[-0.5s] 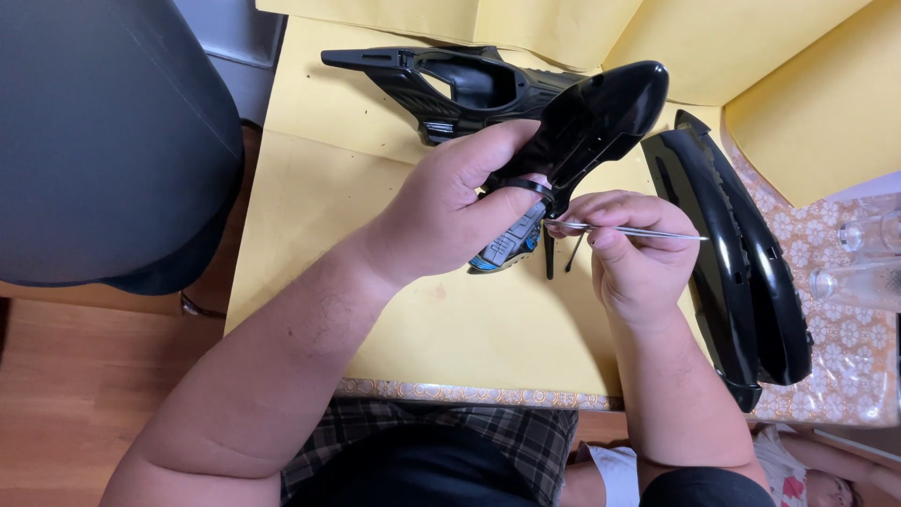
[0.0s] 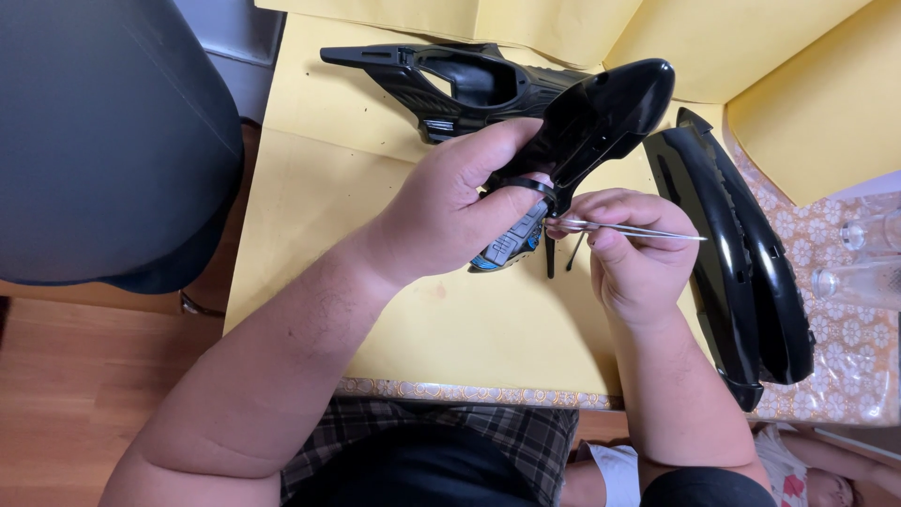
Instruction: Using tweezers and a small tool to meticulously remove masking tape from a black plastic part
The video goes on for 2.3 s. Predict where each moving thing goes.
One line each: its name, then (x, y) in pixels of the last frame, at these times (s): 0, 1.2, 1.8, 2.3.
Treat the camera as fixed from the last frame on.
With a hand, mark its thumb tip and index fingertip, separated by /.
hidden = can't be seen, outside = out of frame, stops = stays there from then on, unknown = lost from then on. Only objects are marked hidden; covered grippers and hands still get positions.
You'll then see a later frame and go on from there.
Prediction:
right hand: (597, 234)/(595, 218) (597, 223)/(594, 216) (603, 220)/(595, 213) (613, 217)/(603, 208)

